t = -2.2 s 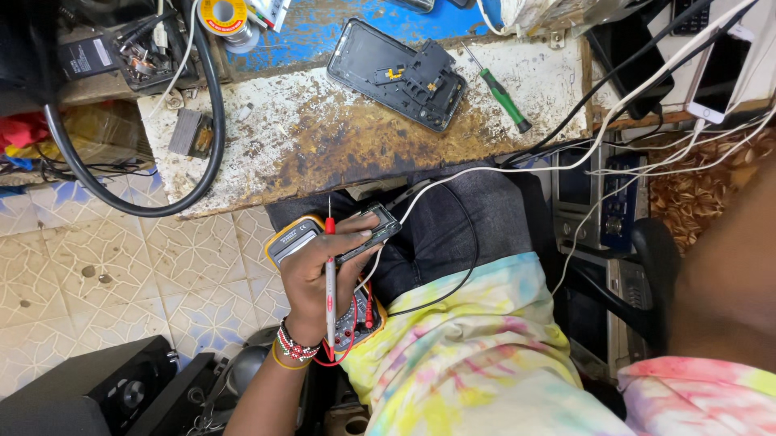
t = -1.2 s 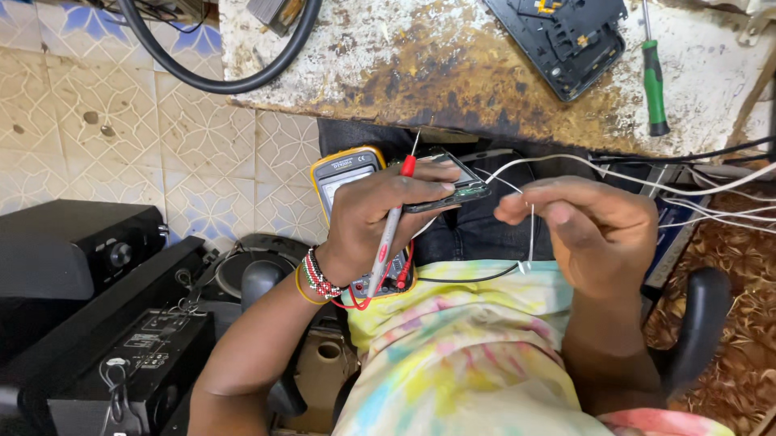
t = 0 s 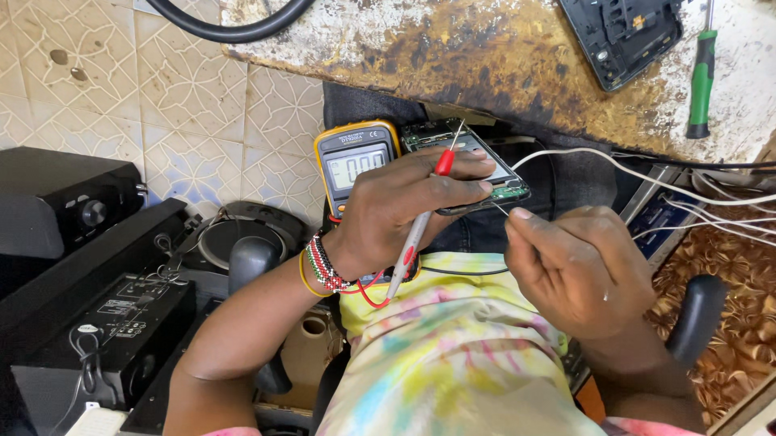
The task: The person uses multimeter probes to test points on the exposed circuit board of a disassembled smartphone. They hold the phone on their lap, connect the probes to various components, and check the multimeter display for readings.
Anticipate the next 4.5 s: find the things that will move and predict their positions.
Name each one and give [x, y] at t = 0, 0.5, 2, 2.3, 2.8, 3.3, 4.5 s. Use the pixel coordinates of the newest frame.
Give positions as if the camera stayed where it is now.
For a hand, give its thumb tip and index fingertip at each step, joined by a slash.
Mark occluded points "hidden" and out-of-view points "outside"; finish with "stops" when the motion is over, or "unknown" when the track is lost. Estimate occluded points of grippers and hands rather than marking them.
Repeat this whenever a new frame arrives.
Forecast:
disassembled smartphone: [470, 166] [475, 170] [477, 171] [477, 171] [482, 175] [479, 174] [481, 181]
thin bent metal wire: [502, 210] [512, 221] [505, 220] [503, 221] [506, 227] [507, 236] [503, 236]
left hand: [450, 207]/[484, 192] [467, 210]/[485, 196] [472, 213]/[485, 199] [471, 214]/[484, 202] [468, 220]/[482, 208] [471, 221]/[484, 211] [461, 216]/[481, 213]
right hand: [516, 221]/[520, 215] [512, 218]/[512, 208] [515, 237]/[526, 234] [514, 238]/[524, 229] [515, 239]/[526, 226] [519, 249]/[530, 237] [514, 250]/[524, 235]

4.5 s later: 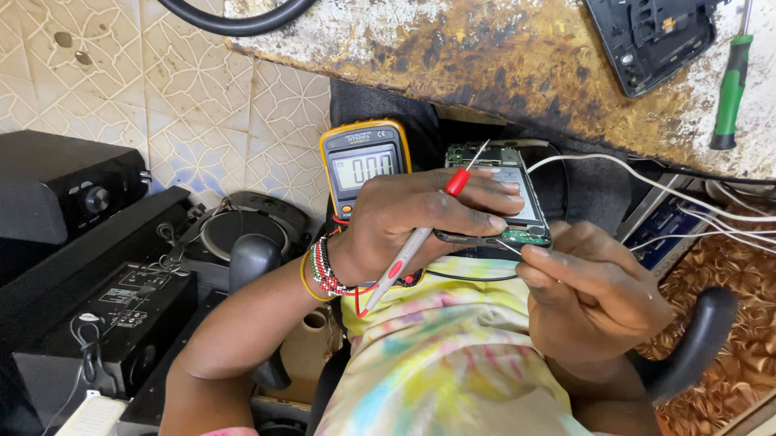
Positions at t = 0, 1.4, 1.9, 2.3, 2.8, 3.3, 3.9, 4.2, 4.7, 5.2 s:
disassembled smartphone: [493, 194] [485, 181] [490, 187] [487, 181] [483, 177] [489, 185] stops
right hand: [524, 266]/[535, 250] [523, 255]/[534, 254] [526, 263]/[534, 247] [540, 261]/[550, 257] [520, 259]/[535, 257] [526, 261]/[536, 242] [532, 266]/[543, 257] [531, 255]/[537, 243] [530, 256]/[537, 243] [539, 260]/[543, 241]

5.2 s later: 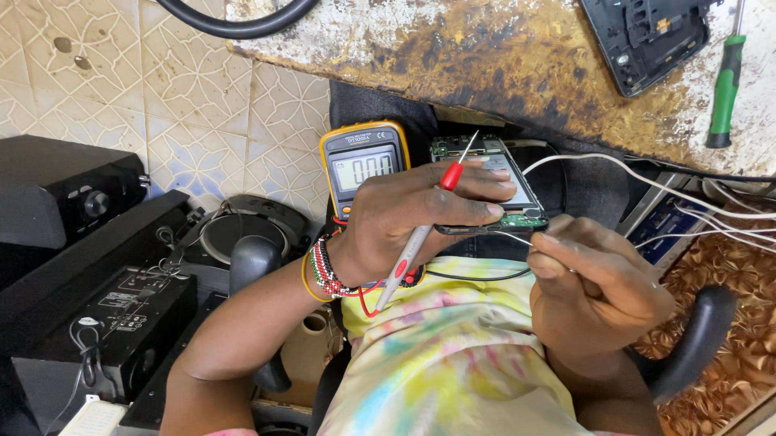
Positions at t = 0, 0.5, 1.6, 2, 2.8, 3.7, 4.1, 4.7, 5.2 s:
disassembled smartphone: [487, 182] [494, 199] [490, 203] [491, 201] [492, 198] [487, 186] [490, 188] [490, 189] [484, 180]
thin bent metal wire: [519, 239] [529, 264] [518, 270] [511, 263] [521, 262] [510, 244] [508, 242] [516, 250] [516, 240]
left hand: [476, 228]/[491, 219] [470, 250]/[495, 235] [471, 251]/[494, 237] [468, 247]/[491, 235] [467, 236]/[489, 229] [465, 230]/[492, 222] [471, 234]/[492, 222] [457, 239]/[492, 223] [467, 225]/[493, 221]
right hand: [538, 257]/[543, 238] [547, 285]/[560, 270] [534, 292]/[532, 290] [526, 285]/[528, 274] [544, 285]/[550, 271] [524, 267]/[526, 258] [526, 257]/[531, 237] [536, 271]/[536, 260] [533, 262]/[534, 252]

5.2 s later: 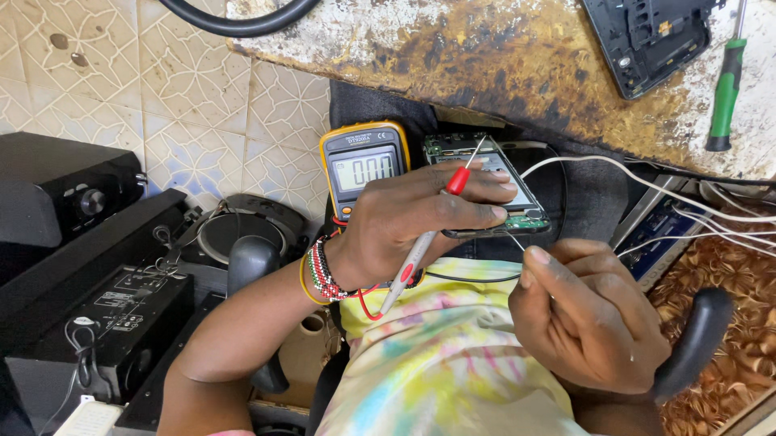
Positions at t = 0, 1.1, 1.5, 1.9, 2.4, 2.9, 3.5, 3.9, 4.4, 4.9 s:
disassembled smartphone: [486, 183] [478, 177] [475, 177] [475, 180] [485, 185] [490, 187] [492, 189] stops
red and grey multimeter probe: [424, 237] [438, 242] [437, 241] [442, 243] [432, 240] [429, 239] stops
left hand: [470, 228]/[495, 224] [471, 219]/[501, 211] [470, 219]/[499, 208] [472, 221]/[502, 209] [475, 224]/[502, 214] [476, 227]/[499, 219] [471, 237]/[497, 228] [468, 241]/[501, 228] [477, 242]/[495, 227] [476, 239]/[496, 228]
right hand: [535, 266]/[536, 256] [524, 260]/[523, 243] [524, 256]/[517, 242] [527, 256]/[530, 232] [539, 242]/[549, 227] [554, 256]/[553, 235] [536, 269]/[538, 259] [531, 265]/[535, 254] [533, 269]/[537, 250] [541, 271]/[544, 257]

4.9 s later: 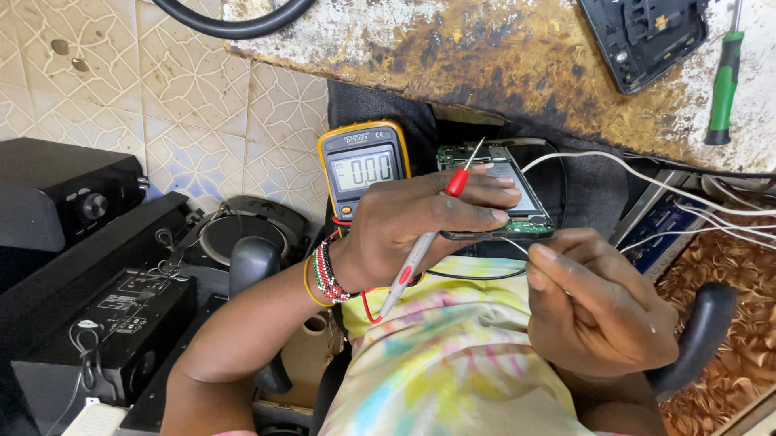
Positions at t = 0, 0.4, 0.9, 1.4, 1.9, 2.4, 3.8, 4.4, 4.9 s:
disassembled smartphone: [491, 190] [487, 185] [489, 193] [490, 193] [493, 195] [485, 183] [482, 184] [493, 200] [493, 205]
red and grey multimeter probe: [423, 240] [428, 238] [434, 239] [429, 234] [427, 236] [427, 244] [425, 250] [427, 266] [428, 272]
thin bent metal wire: [518, 247] [510, 237] [521, 246] [533, 255] [521, 252] [515, 243] [516, 250] [530, 278] [538, 275]
left hand: [476, 237]/[495, 225] [470, 222]/[498, 222] [475, 233]/[503, 226] [474, 228]/[499, 224] [475, 237]/[499, 226] [464, 225]/[498, 222] [470, 234]/[497, 227] [475, 257]/[504, 245] [472, 264]/[506, 249]
right hand: [541, 268]/[544, 253] [523, 255]/[528, 240] [557, 278]/[511, 248] [557, 272]/[556, 255] [537, 260]/[544, 256] [527, 253]/[531, 244] [531, 267]/[533, 251] [545, 299]/[550, 279] [559, 296]/[569, 280]

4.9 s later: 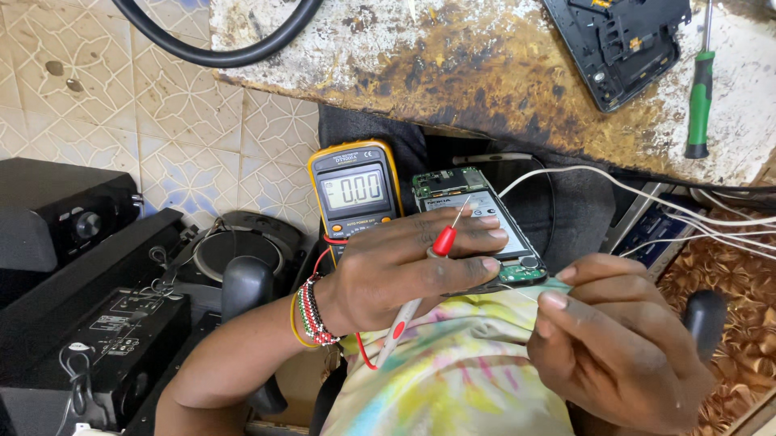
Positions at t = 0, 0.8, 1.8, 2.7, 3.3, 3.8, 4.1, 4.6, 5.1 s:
thin bent metal wire: [523, 294] [523, 306] [506, 288] [514, 291] [503, 275] [506, 277] [519, 290] [512, 282] [507, 282]
left hand: [457, 286]/[490, 270] [451, 299]/[488, 274] [451, 285]/[487, 267] [438, 294]/[485, 262] [450, 266]/[483, 251] [453, 273]/[486, 258] [449, 289]/[489, 263] [439, 290]/[487, 258] [445, 286]/[485, 264]
right hand: [544, 315]/[552, 299] [539, 330]/[551, 325] [524, 305]/[523, 299] [529, 309]/[532, 306] [514, 293]/[511, 294] [522, 293]/[521, 289] [535, 311]/[544, 286] [529, 299]/[531, 296] [528, 291]/[527, 277]

